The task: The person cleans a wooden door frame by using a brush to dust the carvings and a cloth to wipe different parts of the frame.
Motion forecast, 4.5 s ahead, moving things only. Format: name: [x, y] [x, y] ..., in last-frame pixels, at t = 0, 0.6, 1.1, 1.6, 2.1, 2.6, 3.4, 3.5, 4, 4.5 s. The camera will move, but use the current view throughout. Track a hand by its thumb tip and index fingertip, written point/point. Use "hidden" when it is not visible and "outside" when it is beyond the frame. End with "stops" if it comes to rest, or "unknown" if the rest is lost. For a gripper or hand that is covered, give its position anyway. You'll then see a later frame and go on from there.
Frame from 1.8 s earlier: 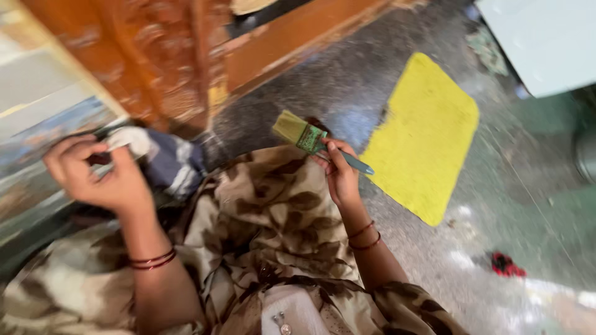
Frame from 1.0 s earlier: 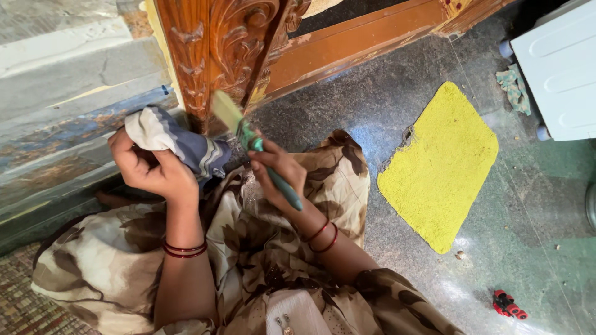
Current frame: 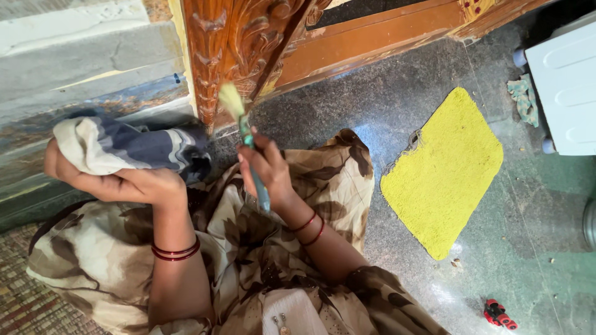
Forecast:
green-handled paintbrush: [247, 135] [265, 127] [259, 125] [264, 119] [270, 109] [315, 91] [325, 92] [319, 90] [315, 97] [324, 97]
blue and white striped cloth: [130, 147] [164, 134] [173, 133] [177, 131] [178, 131] [180, 132] [183, 131] stops
left hand: [101, 157]/[68, 134] [138, 131]/[129, 113] [150, 128]/[134, 110] [157, 131]/[144, 113] [161, 130]/[147, 112] [163, 129]/[150, 112] [162, 128]/[150, 112] [161, 128]/[149, 112] [160, 123]/[148, 106] [163, 121]/[151, 107]
right hand: [241, 151]/[239, 144] [259, 144]/[259, 137] [259, 144]/[258, 137] [266, 137]/[263, 133] [256, 124]/[256, 121] [319, 104]/[318, 98] [320, 111]/[318, 106] [317, 118]/[317, 107] [314, 121]/[310, 113] [322, 122]/[319, 112]

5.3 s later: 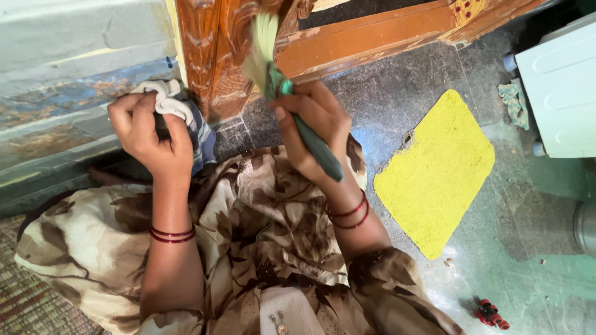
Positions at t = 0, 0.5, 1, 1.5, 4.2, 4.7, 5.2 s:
green-handled paintbrush: [278, 86] [326, 56] [322, 74] [294, 85] [380, 246] [372, 257] [372, 257]
blue and white striped cloth: [186, 116] [189, 117] [188, 115] [190, 113] hidden [222, 204] [187, 197]
yellow toothbrush: hidden hidden hidden hidden [338, 218] [347, 205] [354, 200]
right hand: [287, 105]/[278, 103] [329, 83]/[323, 74] [324, 108]/[319, 96] [285, 110]/[282, 103] [392, 228]/[397, 227] [348, 210]/[354, 207] [352, 208]/[354, 206]

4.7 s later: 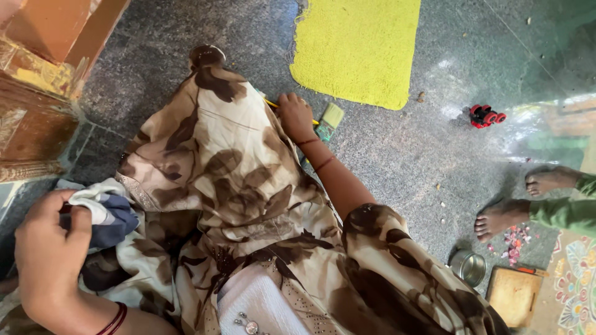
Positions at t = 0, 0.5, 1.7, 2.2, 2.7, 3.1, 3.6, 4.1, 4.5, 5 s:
blue and white striped cloth: [105, 212] [6, 256] [55, 247] [60, 234] [37, 237] outside outside outside outside outside
yellow toothbrush: [275, 105] [233, 114] outside outside outside outside outside outside outside outside
left hand: [83, 206]/[74, 193] [96, 200]/[87, 186] [6, 227]/outside [146, 198]/[111, 172] [118, 195]/[106, 196] outside outside outside outside outside
right hand: [278, 109]/[282, 103] [240, 123]/[240, 120] outside outside outside outside outside outside outside outside

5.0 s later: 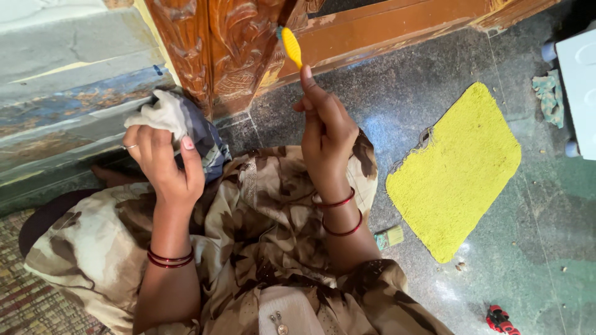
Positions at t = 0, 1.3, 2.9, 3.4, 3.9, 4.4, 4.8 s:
green-handled paintbrush: [382, 240] [382, 240] [382, 240] [382, 240] [397, 251] [406, 171] [255, 114]
blue and white striped cloth: [186, 126] [184, 130] [201, 140] [174, 143] [144, 147] [110, 151] [112, 145]
yellow toothbrush: [300, 65] [258, 74] outside outside outside hidden hidden
left hand: [189, 139]/[174, 121] [180, 140]/[169, 130] [170, 135]/[167, 132] unknown
right hand: [315, 101]/[305, 73] [285, 102]/[265, 73] [421, 331]/[426, 330] [416, 301]/[422, 295] [375, 245]/[378, 237] [407, 167]/[414, 161] [270, 140]/[270, 136]

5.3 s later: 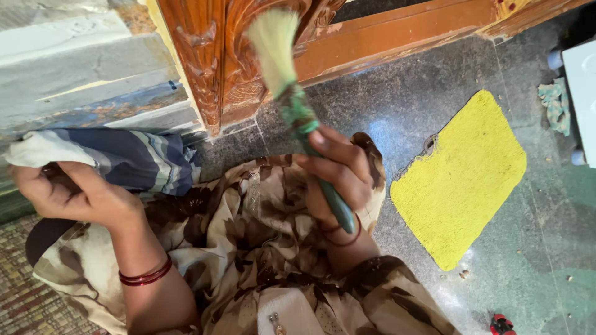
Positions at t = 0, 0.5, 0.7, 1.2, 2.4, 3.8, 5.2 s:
green-handled paintbrush: [300, 119] [267, 128] [303, 136] [256, 133] [253, 117] [230, 103] [274, 125]
left hand: [60, 155]/[45, 150] [66, 158]/[48, 150] [69, 154]/[53, 149] [70, 159]/[50, 152] [73, 160]/[55, 153] [66, 151]/[38, 142] [84, 145]/[54, 134]
right hand: [299, 157]/[304, 157] [275, 153]/[271, 159] [296, 170]/[300, 173] [262, 161]/[262, 164] [284, 129]/[272, 143] [249, 158]/[237, 148] [312, 184]/[290, 182]

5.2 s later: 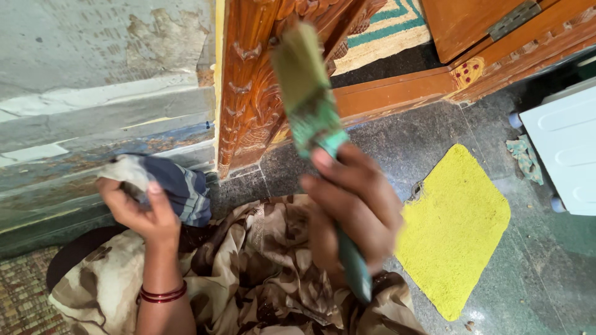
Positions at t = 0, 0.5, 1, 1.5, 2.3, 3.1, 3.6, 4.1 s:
green-handled paintbrush: [320, 136] [384, 144] [377, 143] [380, 149] [372, 147] [370, 147] [394, 133] [354, 101]
blue and white striped cloth: [166, 186] [262, 80] [267, 66] [259, 168] [290, 168] [242, 152] [270, 161] [268, 127]
left hand: [149, 178]/[127, 171] [273, 110]/[262, 78] [257, 73]/[254, 64] [261, 63]/[254, 69] [276, 83]/[274, 65] [227, 81]/[238, 66] [252, 89]/[270, 63] [266, 85]/[255, 97]
right hand: [336, 183]/[321, 182] [411, 164]/[407, 155] [399, 159]/[396, 150] [388, 159]/[387, 152] [382, 165]/[383, 160] [379, 168]/[378, 163] [402, 174]/[409, 159] [354, 147]/[360, 131]

